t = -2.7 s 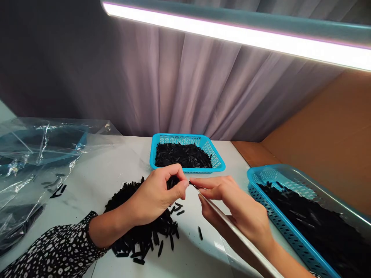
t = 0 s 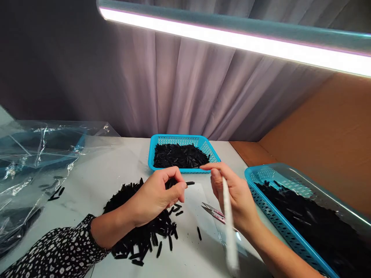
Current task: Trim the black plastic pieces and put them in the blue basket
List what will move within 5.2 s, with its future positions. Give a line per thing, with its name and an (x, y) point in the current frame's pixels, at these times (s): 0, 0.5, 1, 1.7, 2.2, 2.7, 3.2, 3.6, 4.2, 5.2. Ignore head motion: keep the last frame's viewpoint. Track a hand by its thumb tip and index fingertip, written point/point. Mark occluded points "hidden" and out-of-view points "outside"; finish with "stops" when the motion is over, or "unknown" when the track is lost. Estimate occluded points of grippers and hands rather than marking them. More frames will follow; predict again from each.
long white filing stick: (229, 222) (201, 176) (212, 218) (233, 217) (235, 227) (209, 225) (240, 209) (221, 228) (219, 228) (222, 215)
handful of black plastic pieces: (170, 184) (170, 189) (170, 189) (170, 192) (170, 198) (170, 184) (170, 184) (168, 180) (167, 190) (168, 190)
small black plastic piece: hidden hidden (180, 183) (187, 179) (189, 181) (185, 184) (188, 183) (186, 180) (191, 177) (188, 177)
left hand: (189, 184)/(181, 190) (177, 182)/(183, 177) (185, 180)/(180, 176) (185, 174)/(184, 184) (190, 178)/(185, 187) (189, 179)/(181, 189) (188, 180)/(180, 189) (185, 179)/(182, 185) (183, 181)/(185, 176) (184, 178)/(182, 184)
right hand: (211, 170)/(199, 174) (199, 155)/(195, 152) (184, 180)/(179, 180) (190, 177)/(196, 189) (191, 179)/(195, 190) (184, 182)/(189, 191) (193, 171)/(195, 193) (187, 181)/(187, 179) (195, 179)/(193, 177) (190, 177)/(188, 176)

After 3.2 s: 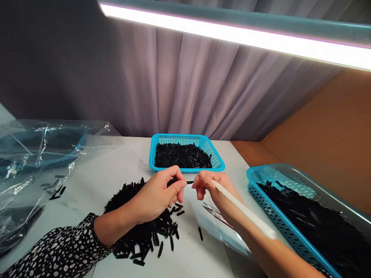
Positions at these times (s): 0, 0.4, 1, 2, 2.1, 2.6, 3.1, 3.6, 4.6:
long white filing stick: (243, 209) (224, 229) (222, 228) (225, 215) (229, 218) (231, 215) (230, 214) (236, 208) (243, 212)
handful of black plastic pieces: (172, 183) (170, 180) (168, 190) (170, 189) (169, 191) (168, 189) (167, 178) (168, 179) (167, 185)
small black plastic piece: (190, 182) (188, 179) (193, 177) (190, 176) (191, 176) (191, 174) (190, 173) (188, 178) (195, 173)
left hand: (189, 180)/(181, 188) (187, 178)/(184, 184) (184, 180)/(187, 175) (186, 178)/(184, 183) (187, 175)/(182, 185) (188, 171)/(185, 180) (187, 170)/(178, 180) (187, 176)/(179, 184) (188, 175)/(178, 180)
right hand: (195, 170)/(197, 192) (189, 181)/(189, 178) (197, 178)/(195, 177) (192, 176)/(189, 176) (193, 176)/(190, 175) (194, 175)/(192, 173) (194, 175)/(192, 170) (192, 172)/(190, 188) (201, 168)/(198, 174)

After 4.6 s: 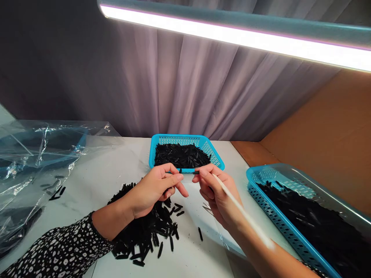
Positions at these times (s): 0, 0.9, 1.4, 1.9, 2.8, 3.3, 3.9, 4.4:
long white filing stick: (242, 212) (244, 212) (244, 226) (247, 228) (228, 202) (237, 167) (239, 233) (235, 235)
handful of black plastic pieces: (167, 185) (165, 185) (166, 194) (169, 195) (161, 173) (163, 170) (165, 183) (165, 185)
small black plastic piece: (195, 173) (191, 175) (191, 175) (193, 175) (180, 169) hidden hidden hidden
left hand: (188, 175)/(177, 180) (174, 178)/(177, 172) (175, 171)/(180, 184) (182, 191)/(187, 181) (180, 169)/(177, 173) (178, 164)/(174, 169) (179, 177)/(182, 182) (179, 178)/(183, 185)
right hand: (200, 169)/(198, 175) (195, 170)/(197, 187) (195, 172)/(194, 182) (197, 172)/(190, 172) (182, 165)/(182, 175) (204, 142)/(187, 145) (190, 187)/(192, 193) (191, 187)/(189, 193)

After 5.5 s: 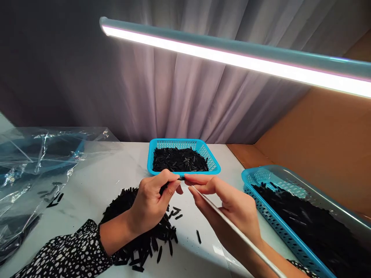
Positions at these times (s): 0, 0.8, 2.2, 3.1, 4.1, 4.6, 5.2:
long white filing stick: (238, 232) (216, 234) (271, 229) (220, 194) (237, 238) stops
handful of black plastic pieces: (163, 188) (164, 188) (164, 185) (165, 186) (174, 207) (174, 206) (172, 203)
small black plastic piece: (181, 178) (181, 179) (184, 181) (183, 182) (187, 194) (188, 194) (186, 191)
left hand: (178, 182)/(183, 185) (181, 180)/(179, 190) (182, 179)/(179, 185) (182, 181)/(179, 188) (186, 184)/(183, 209) (188, 182)/(185, 207) (184, 178)/(187, 203)
right hand: (193, 190)/(192, 195) (191, 192)/(187, 201) (193, 185)/(196, 195) (188, 182)/(192, 194) (191, 195)/(195, 206) (193, 194)/(195, 205) (193, 191)/(194, 201)

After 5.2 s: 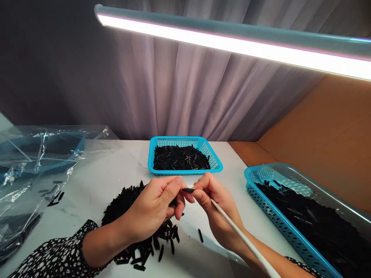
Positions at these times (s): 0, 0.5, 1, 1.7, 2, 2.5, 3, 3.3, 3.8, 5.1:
long white filing stick: (244, 238) (241, 239) (229, 239) (224, 204) (250, 189) (229, 225) (218, 227) (210, 230) (241, 224) (277, 233)
handful of black plastic pieces: (173, 202) (174, 204) (173, 202) (170, 195) (170, 196) (169, 195) (171, 197) (171, 198) (172, 199) (169, 197)
left hand: (185, 177)/(189, 203) (186, 180)/(186, 206) (182, 177)/(184, 207) (187, 193)/(189, 196) (186, 194)/(187, 194) (185, 192)/(188, 194) (184, 194)/(186, 197) (182, 194)/(183, 199) (185, 195)/(184, 201) (185, 186)/(181, 190)
right hand: (195, 190)/(196, 200) (193, 192)/(196, 204) (190, 192)/(195, 206) (196, 183)/(196, 196) (220, 173)/(203, 182) (196, 200)/(197, 201) (193, 205)/(192, 206) (193, 205)/(189, 208) (197, 191)/(199, 197) (233, 178)/(228, 190)

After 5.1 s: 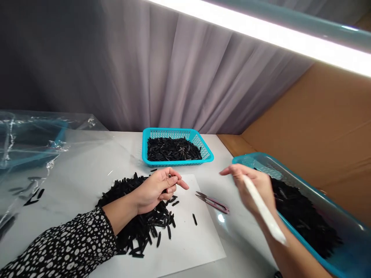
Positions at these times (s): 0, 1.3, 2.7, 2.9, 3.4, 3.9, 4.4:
long white filing stick: (264, 210) (217, 208) (221, 204) (222, 204) (221, 203) (229, 200) (227, 201)
left hand: (183, 175)/(178, 180) (185, 178)/(180, 184) (182, 173)/(175, 180) (184, 175)/(175, 182) (187, 181)/(177, 187) (183, 178)/(179, 182) (180, 177)/(181, 172)
right hand: (227, 166)/(221, 177) (187, 180)/(186, 181) (189, 180)/(189, 178) (188, 181)/(187, 177) (188, 177)/(189, 188) (189, 175)/(189, 185) (190, 172)/(187, 181)

